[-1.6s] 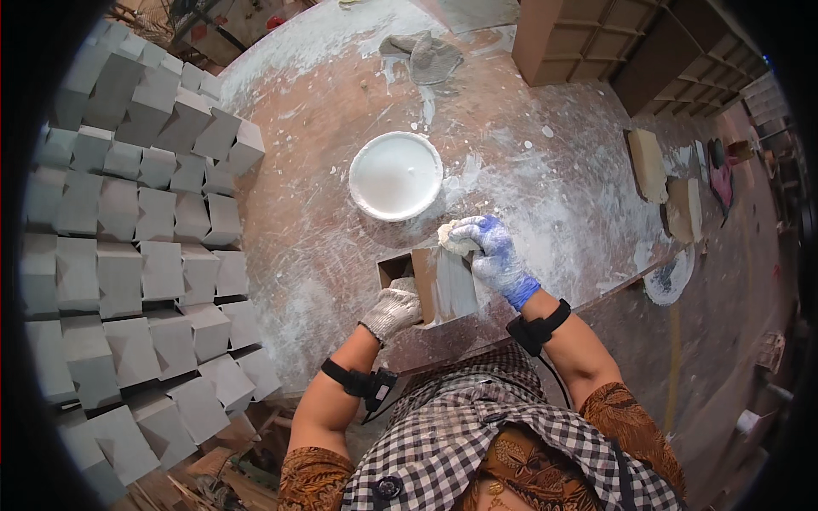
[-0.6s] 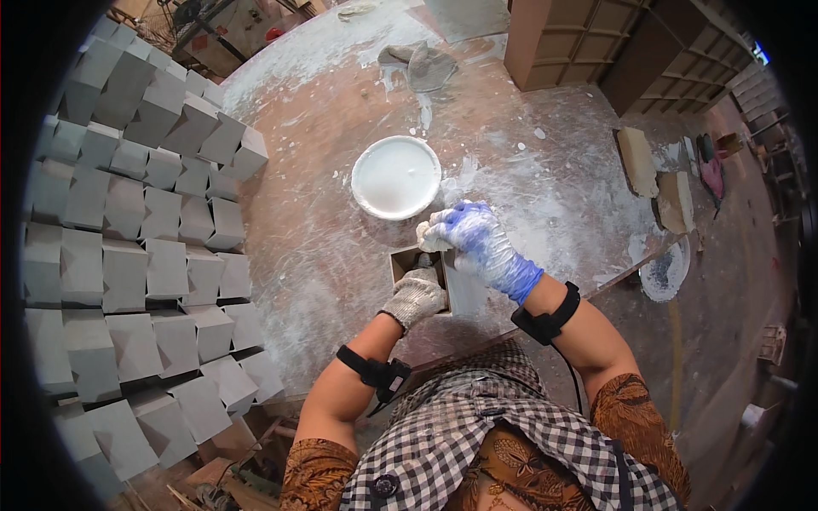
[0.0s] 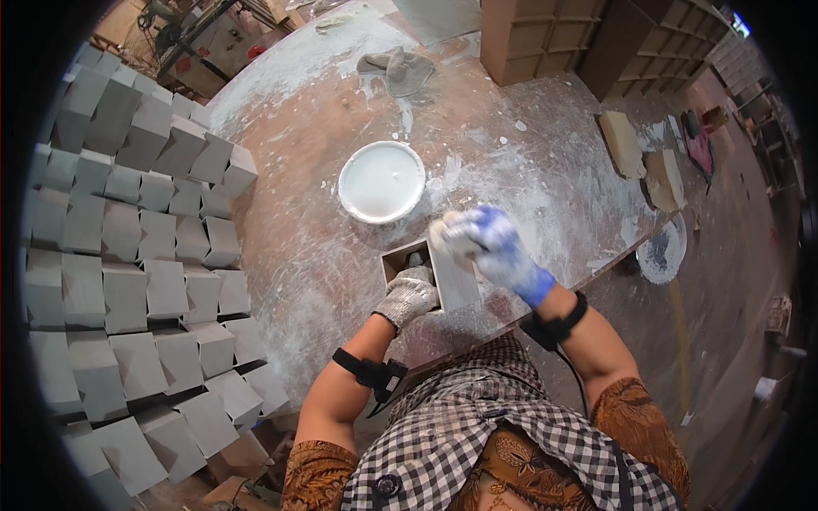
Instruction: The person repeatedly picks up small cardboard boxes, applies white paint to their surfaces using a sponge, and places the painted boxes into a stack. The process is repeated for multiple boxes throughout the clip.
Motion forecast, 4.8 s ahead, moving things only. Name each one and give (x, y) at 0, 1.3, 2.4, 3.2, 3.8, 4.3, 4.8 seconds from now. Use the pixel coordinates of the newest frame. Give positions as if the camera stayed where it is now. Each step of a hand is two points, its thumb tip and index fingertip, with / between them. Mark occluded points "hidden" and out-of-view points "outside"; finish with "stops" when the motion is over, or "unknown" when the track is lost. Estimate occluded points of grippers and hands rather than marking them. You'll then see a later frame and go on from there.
white-painted open box: (432, 275) (415, 283) (403, 307) (431, 292) (420, 281) (423, 286) (429, 274)
small paint-soaked sponge: (451, 238) (529, 209) (579, 158) stops
long yellow sponge: (621, 143) (621, 143) (612, 138) (419, 249) (445, 264) (414, 272) (435, 231)
left hand: (446, 295)/(432, 282) (410, 301)/(412, 288) (398, 322)/(396, 310) (427, 297)/(428, 284) (429, 296)/(429, 284) (427, 283)/(434, 273) (429, 300)/(434, 283)
right hand: (466, 244)/(447, 228) (533, 218)/(526, 201) (610, 140)/(626, 123) (437, 267)/(418, 241) (466, 275)/(454, 252) (426, 289)/(411, 253) (456, 237)/(441, 215)

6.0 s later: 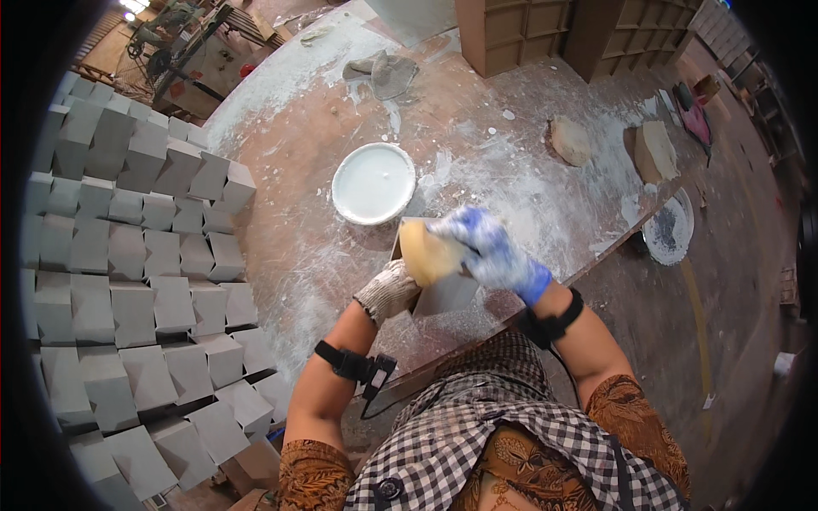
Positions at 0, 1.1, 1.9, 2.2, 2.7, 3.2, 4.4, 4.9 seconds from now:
white-painted open box: (435, 278) (457, 291) (443, 292) (448, 284) (440, 286) (435, 270) (447, 282) (448, 274)
long yellow sponge: (431, 252) (476, 341) (443, 300) (536, 309) (538, 247) (612, 253) (454, 240) (470, 225)
left hand: (439, 279)/(445, 260) (459, 317)/(452, 312) (454, 302)/(461, 296) (446, 293)/(449, 279) (441, 299)/(439, 285) (421, 258)/(435, 263) (449, 280)/(453, 281) (455, 289)/(446, 279)
right hand: (455, 256)/(430, 231) (494, 336)/(470, 312) (479, 312)/(452, 281) (541, 319)/(530, 290) (565, 230)/(543, 215) (644, 260)/(623, 226) (470, 264)/(458, 230) (485, 253)/(483, 217)

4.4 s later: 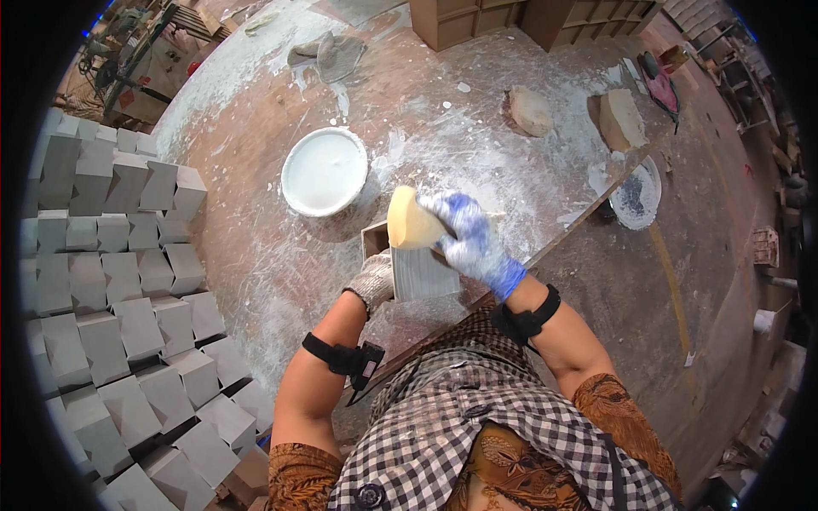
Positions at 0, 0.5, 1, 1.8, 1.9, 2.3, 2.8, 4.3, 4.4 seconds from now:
white-painted open box: (413, 264) (415, 256) (415, 256) (419, 237) (421, 230) (421, 224) (321, 273) (214, 247) (216, 245)
long yellow sponge: (417, 221) (429, 204) (439, 209) (429, 186) (431, 185) (468, 290) (451, 231) (474, 203) (476, 208)
left hand: (415, 262)/(420, 263) (422, 271)/(411, 261) (424, 265)/(415, 253) (406, 254)/(415, 241) (414, 249)/(425, 234) (414, 230)/(421, 229) (326, 254)/(344, 235) (230, 256)/(229, 246) (228, 257)/(226, 248)
right hand: (436, 245)/(420, 210) (450, 233)/(446, 195) (454, 240)/(449, 200) (454, 205)/(447, 176) (456, 209)/(447, 184) (487, 304)/(484, 278) (471, 269)/(465, 230) (483, 197)/(454, 176) (485, 202)/(455, 182)

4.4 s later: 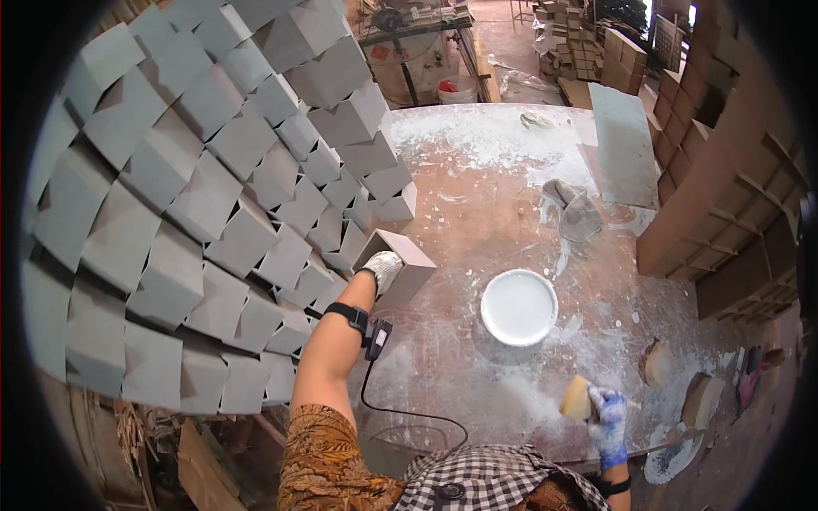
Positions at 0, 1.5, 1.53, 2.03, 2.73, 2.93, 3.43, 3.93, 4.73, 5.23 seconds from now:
white-painted open box: (397, 267) (384, 248) (384, 247) (381, 243) (380, 237) stops
brown cardboard box: hidden hidden hidden hidden (787, 247) (787, 247) (787, 247) (786, 262) (732, 301) (504, 397)
small paint-soaked sponge: (657, 364) (657, 364) (657, 364) (657, 364) (657, 364) (657, 364) (645, 356) (678, 395) (676, 385) (589, 385)
long yellow sponge: (578, 400) (572, 405) (572, 404) (577, 400) (696, 354) (686, 352) (690, 369) stops
left hand: (393, 280)/(396, 271) (388, 253)/(389, 252) (388, 253)/(389, 252) (385, 236)/(386, 235) (522, 391)/(519, 370) (652, 372)/(647, 354) (791, 245)/(779, 215) (797, 241)/(787, 199) (715, 299)/(727, 281) (479, 404)/(481, 395)
right hand: (592, 406)/(590, 385) (585, 421)/(582, 395) (586, 422)/(583, 396) (590, 418)/(589, 390) (691, 369)/(709, 355) (671, 370)/(691, 354) (633, 360)/(642, 343) (677, 407)/(681, 387) (676, 390)/(681, 370) (582, 398)/(596, 365)

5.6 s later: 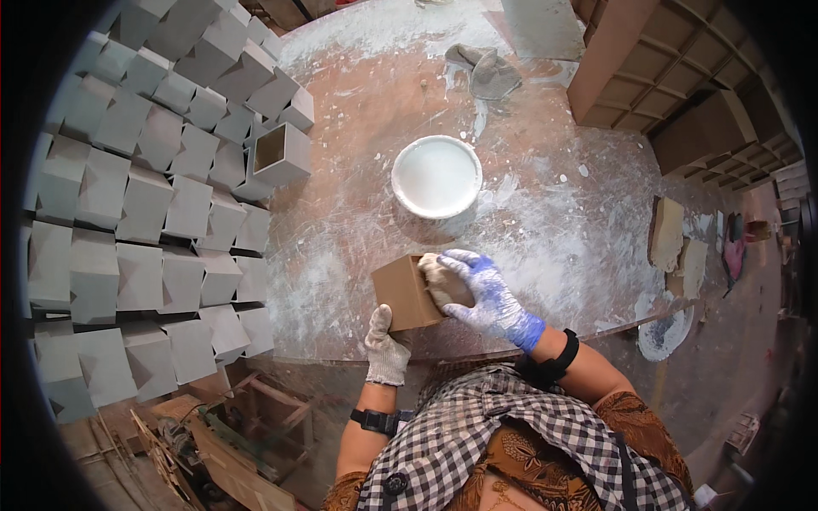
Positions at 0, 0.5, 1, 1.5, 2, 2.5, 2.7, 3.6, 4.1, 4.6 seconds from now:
small paint-soaked sponge: (444, 282) (451, 296) (438, 300) (415, 299) (402, 330) (398, 299) (390, 316) (425, 286) (457, 304) (443, 331)
left hand: (385, 306)/(394, 296) (383, 309)/(395, 299) (376, 308)/(392, 299) (374, 303)/(390, 294) (367, 299)/(390, 297) (368, 298)/(389, 294) (365, 295)/(389, 294) (367, 287)/(381, 286) (382, 294)/(390, 293) (374, 292)/(385, 289)
right hand: (450, 306)/(442, 257) (454, 313)/(450, 283) (442, 299)/(441, 281) (411, 292)/(411, 281) (412, 336)/(404, 331) (398, 296)/(398, 280) (397, 326)/(388, 318) (439, 298)/(429, 288) (458, 306)/(458, 304) (436, 314)/(431, 306)

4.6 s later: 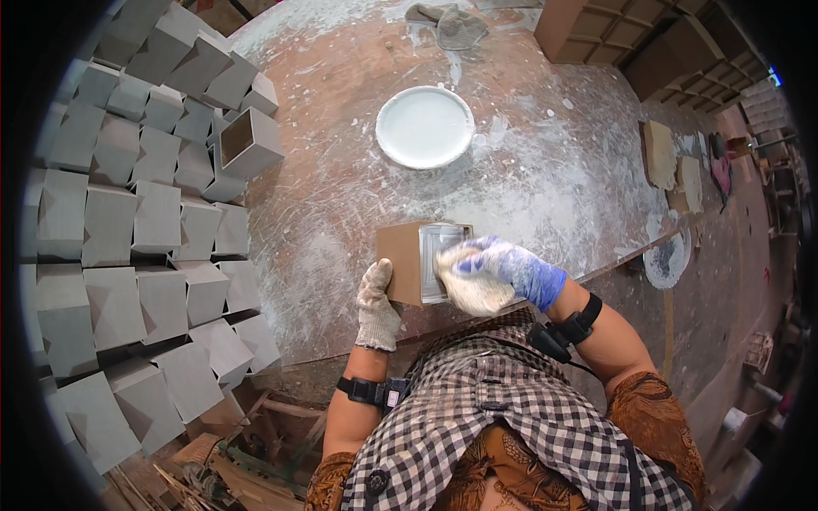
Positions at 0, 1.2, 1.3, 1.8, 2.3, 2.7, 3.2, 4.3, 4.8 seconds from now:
small paint-soaked sponge: (472, 284) (461, 285) (471, 278) (427, 289) (472, 242) (423, 243) (446, 246) (489, 269) (502, 273)
right hand: (459, 266)/(450, 261) (453, 276)/(450, 282) (456, 268)/(449, 267) (433, 288)/(431, 292) (469, 219)/(470, 213) (409, 227)/(410, 222) (437, 247)/(428, 242) (480, 262)/(471, 256) (494, 273)/(488, 258)

